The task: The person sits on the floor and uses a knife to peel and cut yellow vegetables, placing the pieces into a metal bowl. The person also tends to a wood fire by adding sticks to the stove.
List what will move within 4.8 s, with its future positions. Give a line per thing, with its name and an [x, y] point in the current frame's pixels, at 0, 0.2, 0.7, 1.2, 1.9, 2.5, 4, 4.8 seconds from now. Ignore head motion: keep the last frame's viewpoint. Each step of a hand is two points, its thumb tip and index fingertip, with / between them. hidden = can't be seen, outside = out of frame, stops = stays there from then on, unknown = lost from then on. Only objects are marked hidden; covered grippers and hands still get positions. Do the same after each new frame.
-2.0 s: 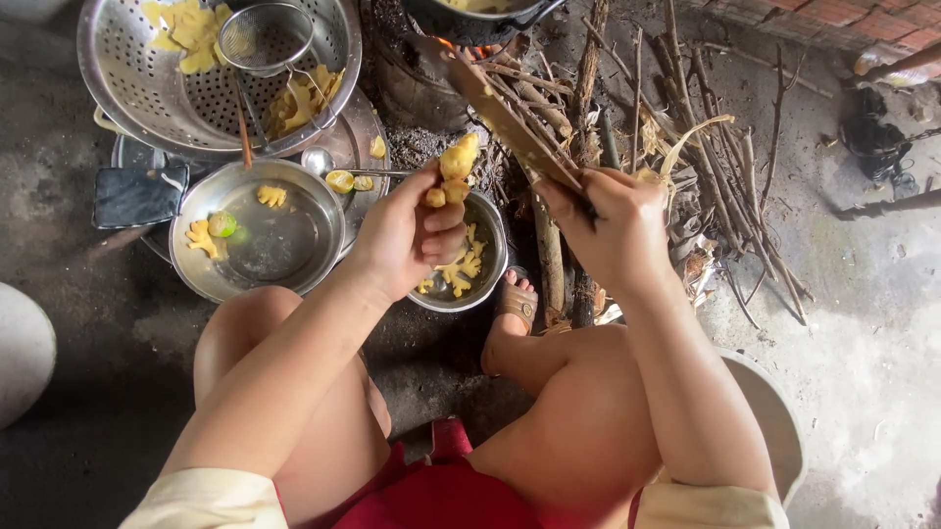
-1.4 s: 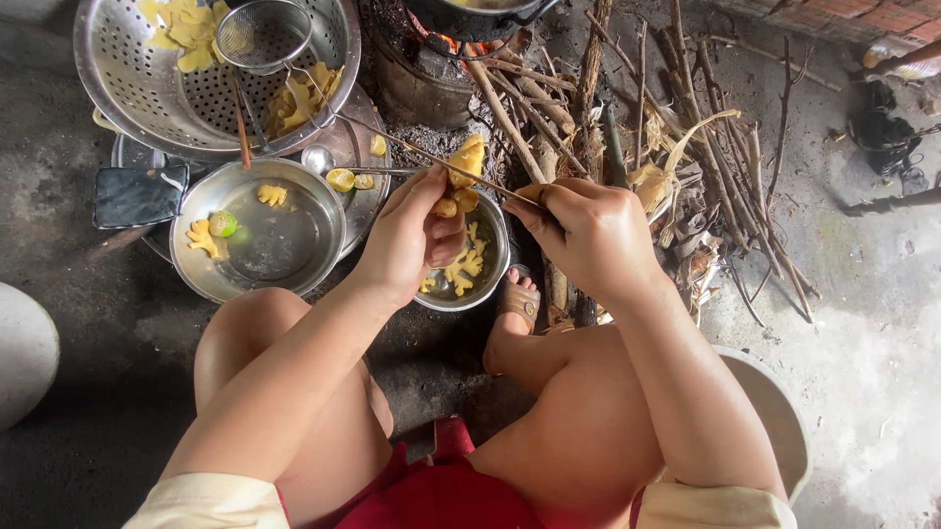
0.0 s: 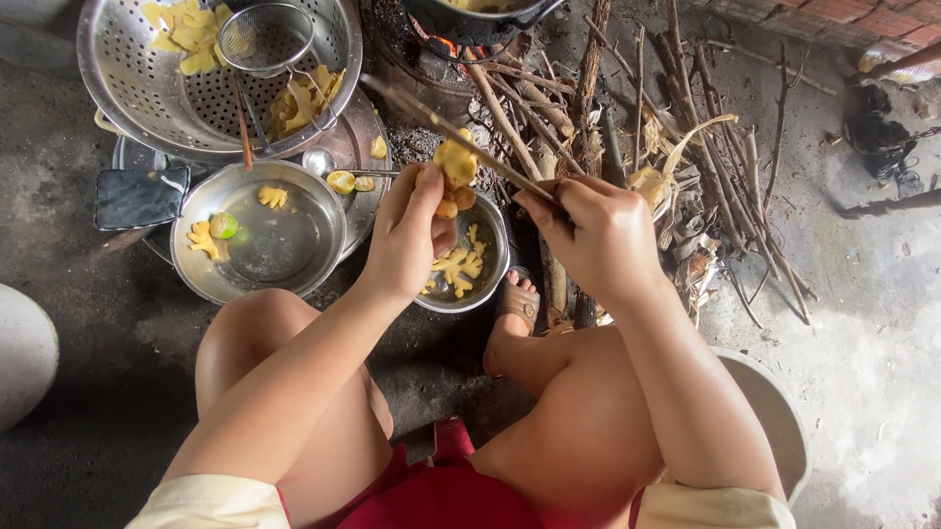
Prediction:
large knife with blue handle: [478, 153] [465, 159] [444, 217] [432, 203] [438, 185] [439, 198] [437, 199] [461, 164]
knobby piece of ginger: [456, 173] [451, 185] [460, 199] [445, 172] [432, 173] [440, 174] [441, 180] [444, 204]
left hand: [432, 165]/[454, 188] [425, 168]/[453, 207] [427, 170]/[452, 224] [412, 165]/[434, 224] [408, 172]/[416, 210] [412, 164]/[414, 217] [414, 163]/[420, 216] [429, 171]/[423, 220]
right hand: [528, 196]/[551, 214] [521, 204]/[543, 217] [507, 220]/[526, 228] [504, 208]/[515, 209] [504, 201]/[513, 196] [505, 207]/[516, 203] [499, 208]/[511, 207] [505, 215]/[532, 236]

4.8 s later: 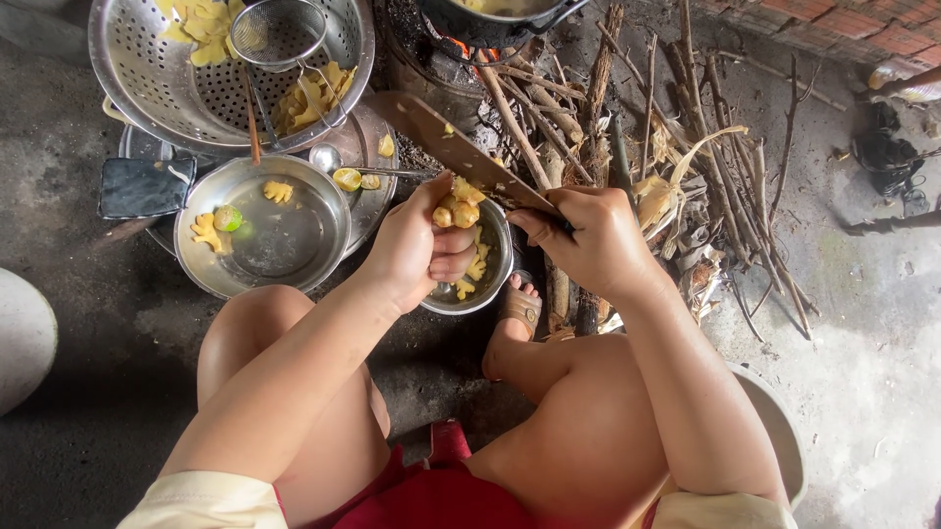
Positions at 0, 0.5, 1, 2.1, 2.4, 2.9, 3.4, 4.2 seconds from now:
large knife with blue handle: [478, 165] [471, 167] [460, 178] [451, 185] [472, 158] [455, 165] [459, 166] [456, 177]
knobby piece of ginger: [459, 204] [461, 212] stops
left hand: [445, 171]/[437, 220] [450, 183]/[440, 226] [451, 190]/[437, 230] [461, 203]/[446, 237] [454, 190]/[441, 236] [445, 187]/[442, 233] [444, 184]/[433, 232] [448, 192]/[438, 234]
right hand: [520, 217]/[546, 239] [527, 224]/[549, 249] [523, 227]/[553, 248] [511, 234]/[554, 250] [529, 224]/[556, 247] [513, 220]/[552, 246] [510, 220]/[545, 248] [509, 227]/[541, 252]

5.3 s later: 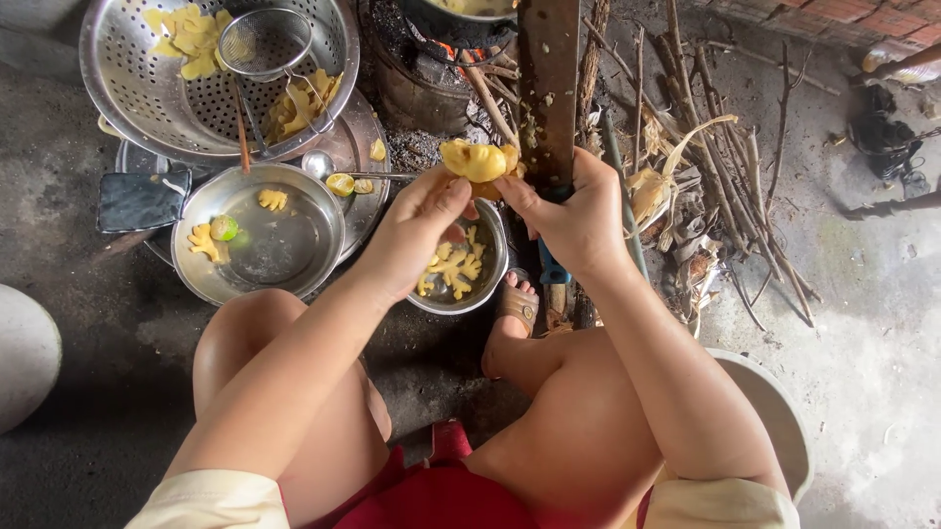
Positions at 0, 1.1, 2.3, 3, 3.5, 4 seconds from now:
large knife with blue handle: [548, 110] [572, 121] [623, 127] [629, 130] [555, 144] [481, 211]
knobby piece of ginger: [476, 163] [452, 189] [436, 223] [443, 227] [432, 234] [408, 247]
left hand: [465, 179]/[479, 163] [453, 180]/[447, 190] [440, 229]/[432, 231] [450, 241]/[441, 237] [440, 248]/[429, 242] [397, 280]/[396, 269]
right hand: [502, 178]/[526, 184] [538, 156]/[548, 162] [605, 148]/[610, 180] [606, 157]/[614, 173] [565, 196]/[580, 205] [510, 258]/[510, 225]

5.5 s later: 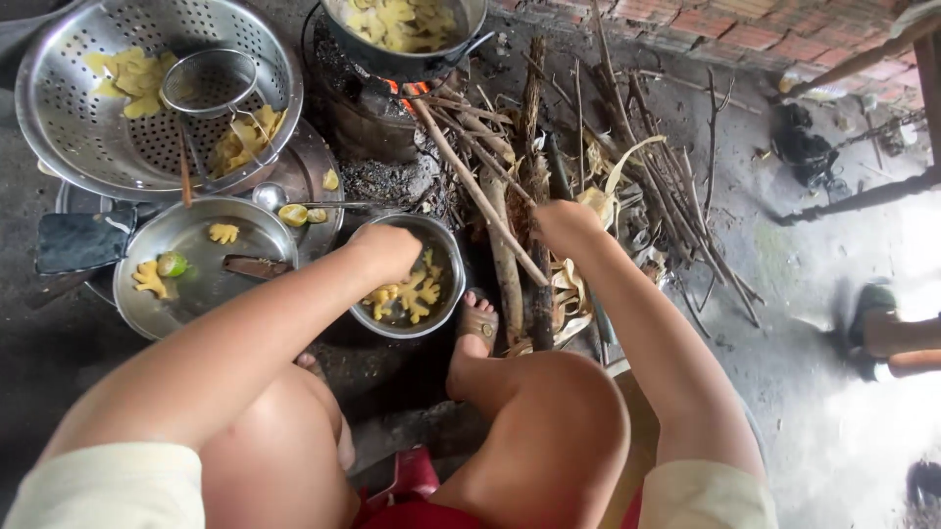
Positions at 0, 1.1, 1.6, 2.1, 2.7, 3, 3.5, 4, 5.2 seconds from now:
long pale stick: [478, 193] [495, 188] [495, 197] [498, 192] [492, 199] [492, 189] [490, 184] [489, 178] [491, 162]
thin dark crooked stick: [490, 162] [510, 125] [507, 126] [504, 127] [493, 142] [497, 122] [496, 121] [490, 111] hidden
short thick stick: [490, 138] [490, 138] [490, 138] [490, 138] [490, 138] [490, 138] [490, 138] [490, 138] [494, 113]
left hand: [406, 280]/[401, 265] [512, 227]/[517, 221] [502, 226]/[503, 226] [507, 216]/[509, 217] [498, 220]/[503, 221] [500, 208]/[503, 207] [497, 202]/[498, 202] [493, 198]/[494, 202] [495, 186]/[495, 188]
right hand: [534, 239]/[545, 229] [537, 191]/[537, 184] [527, 197]/[529, 191] [522, 198]/[523, 192] [513, 205]/[510, 196] [519, 183]/[526, 183] [519, 170]/[520, 164] [504, 150]/[507, 144] [488, 125]/[489, 118]

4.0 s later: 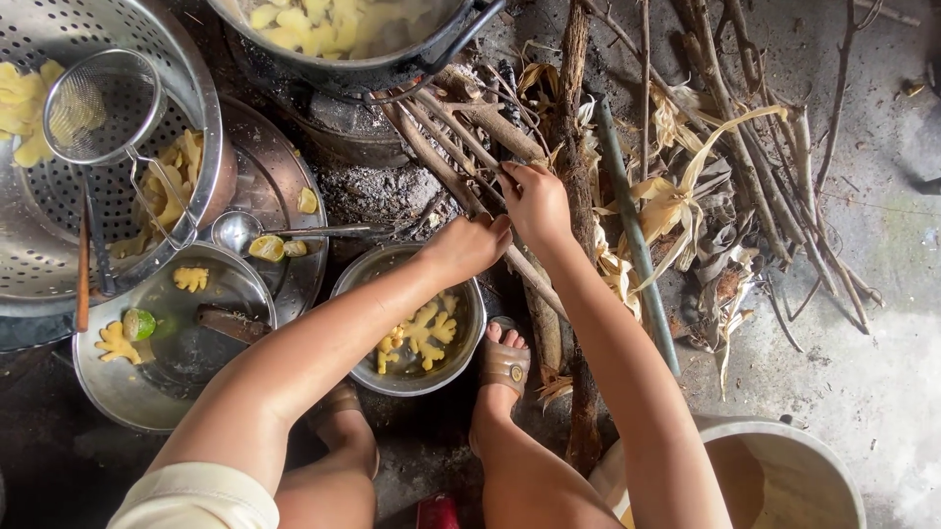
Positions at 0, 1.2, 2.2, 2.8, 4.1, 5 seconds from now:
thin dark crooked stick: [463, 147] hidden [488, 180] [490, 164] [457, 141] [490, 153]
short thick stick: [503, 129] [485, 114] [495, 121] [495, 121] [495, 121] [483, 110]
right hand: [498, 177]/[503, 165] [470, 148]/[472, 134] [527, 217]/[530, 208] [538, 221]/[536, 207] [506, 173]/[514, 167] [521, 150]/[528, 121]

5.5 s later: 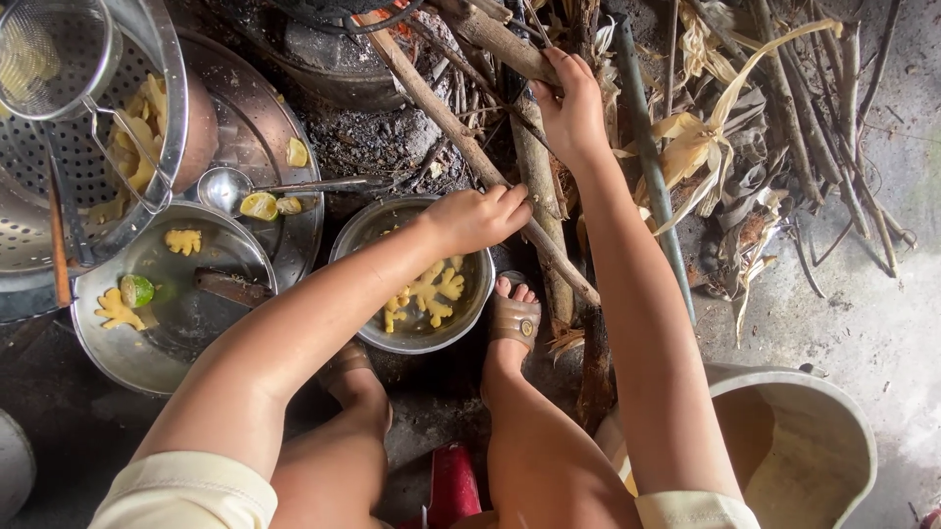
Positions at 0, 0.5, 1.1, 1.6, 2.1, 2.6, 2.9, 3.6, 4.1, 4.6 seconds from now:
long pale stick: [485, 169] [480, 168] [474, 166] [472, 161] [486, 164] [456, 156] [478, 143] [469, 125] stops
thin straight brown twig: [670, 56] [670, 56] [670, 56] [670, 56] [670, 56] [670, 56] [670, 56] [670, 56] [731, 60] [759, 81]
left hand: [508, 206]/[519, 199] [489, 217]/[511, 198] [491, 217]/[508, 202] [489, 218]/[507, 203] [493, 211]/[515, 197] [475, 209]/[482, 204] [502, 194]/[509, 189] [487, 188]/[477, 186] [492, 213]/[472, 208] [486, 212]/[469, 208]
right hand: [535, 86]/[545, 50] [531, 70]/[542, 28] [539, 63]/[536, 74] [524, 77]/[531, 64] [537, 92]/[542, 55] [664, 135]/[664, 126] [687, 168]/[693, 160] [708, 202]/[711, 202] [653, 221]/[655, 216] [661, 209]/[666, 212]

